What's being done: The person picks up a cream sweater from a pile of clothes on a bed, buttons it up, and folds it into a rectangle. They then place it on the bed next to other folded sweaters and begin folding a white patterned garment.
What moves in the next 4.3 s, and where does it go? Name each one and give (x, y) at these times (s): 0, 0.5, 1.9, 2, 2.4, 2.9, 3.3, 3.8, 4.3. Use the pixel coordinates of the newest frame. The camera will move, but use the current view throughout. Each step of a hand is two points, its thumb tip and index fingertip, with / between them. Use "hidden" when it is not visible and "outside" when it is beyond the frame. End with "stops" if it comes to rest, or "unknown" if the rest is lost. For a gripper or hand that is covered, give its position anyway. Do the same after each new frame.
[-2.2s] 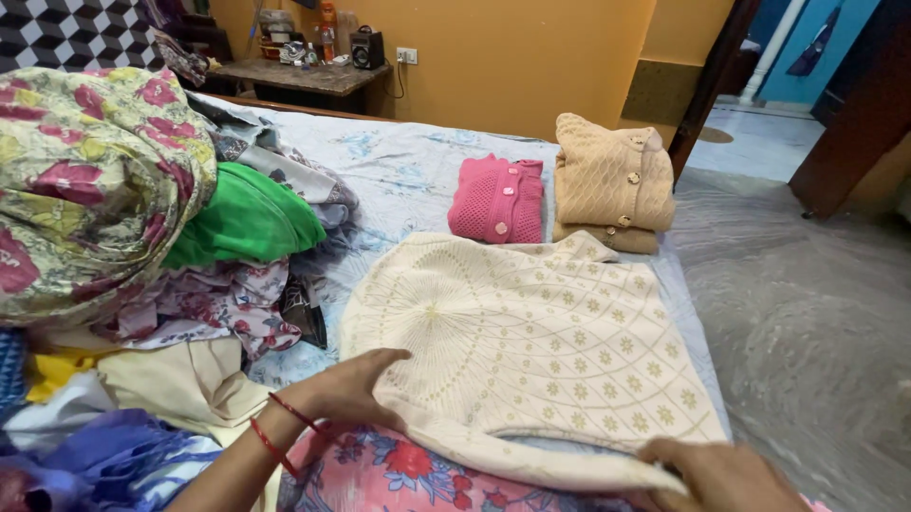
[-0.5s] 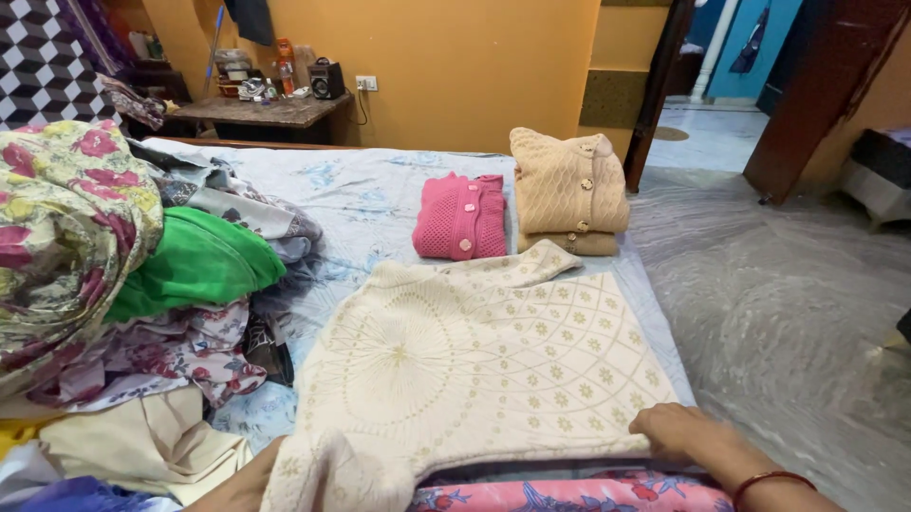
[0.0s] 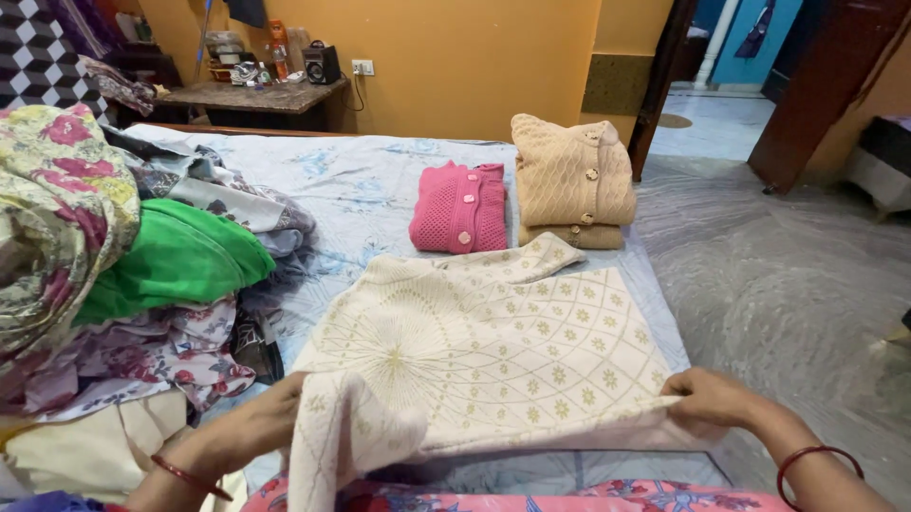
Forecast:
cream sweater with gold floral pattern: (481, 356) (489, 347) (485, 345) (481, 350) (473, 351) (473, 342) (472, 339) stops
left hand: (328, 417)/(347, 391) (348, 301)/(361, 315) (323, 366)/(312, 358) (345, 349)/(329, 356) (382, 366)/(377, 370) (423, 348)/(448, 353) (360, 344)/(391, 347) (359, 345)/(367, 344) (347, 358)/(354, 356)
right hand: (677, 411)/(666, 409) (661, 380)/(663, 377) (648, 380)/(674, 344) (642, 373)/(664, 336) (600, 377)/(612, 356) (480, 385)/(486, 370) (618, 320)/(623, 291) (652, 303)/(663, 271) (645, 350)/(657, 329)

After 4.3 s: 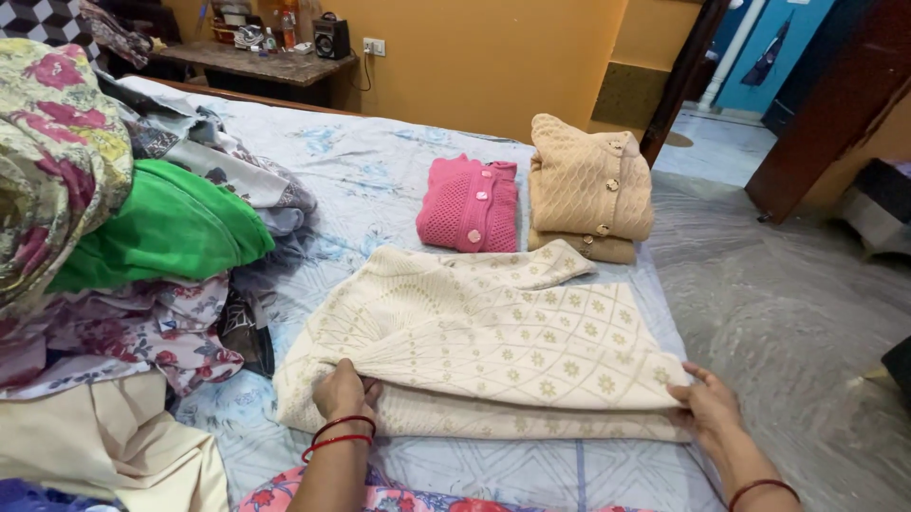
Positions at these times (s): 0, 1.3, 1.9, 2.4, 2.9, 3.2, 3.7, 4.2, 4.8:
cream sweater with gold floral pattern: (481, 350) (477, 386) (471, 368) (465, 348) (456, 339) (463, 343) (454, 343) (470, 364) (467, 369)
left hand: (349, 362)/(356, 361) (354, 407)/(347, 406) (433, 366)/(420, 338) (448, 365)/(427, 345) (461, 380)/(428, 354) (464, 381)/(432, 358) (348, 315)/(400, 318) (434, 358)/(440, 359) (351, 329)/(389, 315)
right hand: (667, 384)/(678, 361) (641, 483)/(607, 440) (592, 413)/(586, 387) (509, 299)/(518, 289) (517, 261)/(514, 276) (536, 249)/(531, 261) (436, 300)/(428, 287) (536, 323)/(519, 301) (604, 322)/(595, 321)

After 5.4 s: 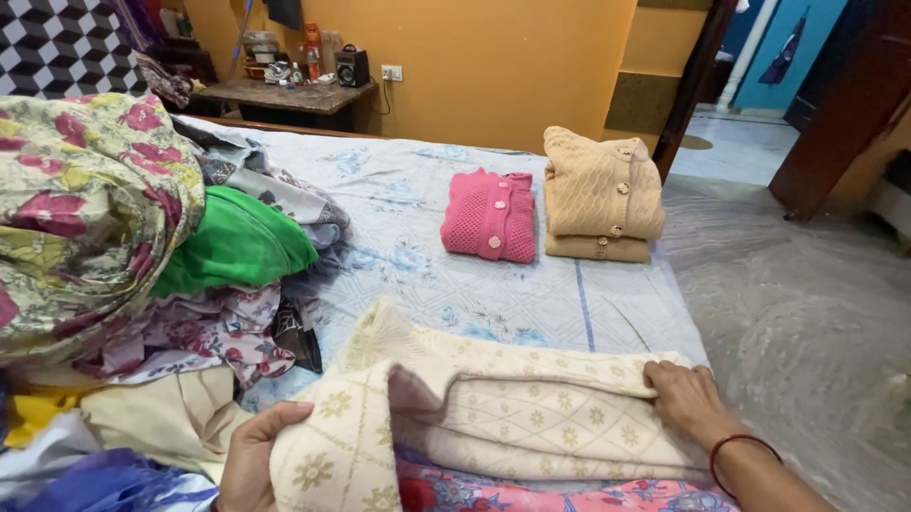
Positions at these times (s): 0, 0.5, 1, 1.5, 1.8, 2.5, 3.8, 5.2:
left hand: (303, 409)/(356, 394) (323, 478)/(346, 477) (385, 321)/(372, 317) (392, 311)/(381, 297) (360, 338)/(364, 325) (399, 356)/(388, 327) (531, 409)/(516, 405) (380, 386)/(387, 357)
right hand: (662, 391)/(652, 380) (646, 422)/(629, 402) (618, 387)/(611, 367) (670, 386)/(705, 381) (687, 388)/(706, 386) (607, 391)/(618, 370) (555, 484)/(585, 376) (671, 400)/(682, 397)

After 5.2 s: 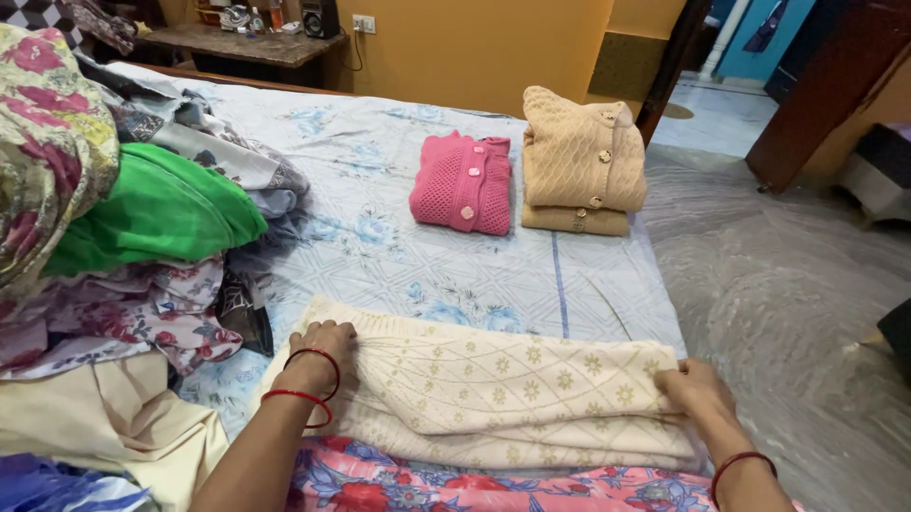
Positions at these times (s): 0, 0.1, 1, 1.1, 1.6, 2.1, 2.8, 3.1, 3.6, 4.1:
cream sweater with gold floral pattern: (481, 393) (483, 393) (476, 386) (476, 383) (490, 379) (526, 371) (472, 362) (458, 370) (441, 361) (436, 360)
left hand: (344, 370)/(352, 337) (342, 361)/(347, 333) (532, 471)/(502, 377) (529, 474)/(499, 376) (534, 451)/(485, 359) (567, 405)/(549, 358) (348, 305)/(400, 320) (353, 313)/(339, 314) (431, 398)/(440, 380) (436, 419)/(433, 397)
right hand: (660, 378)/(669, 374) (656, 383)/(679, 373) (644, 380)/(651, 403) (643, 377)/(650, 400) (668, 335)/(648, 338) (669, 289)/(682, 273) (354, 327)/(399, 276) (380, 296)/(382, 291) (443, 300)/(451, 304) (431, 289)/(441, 292)

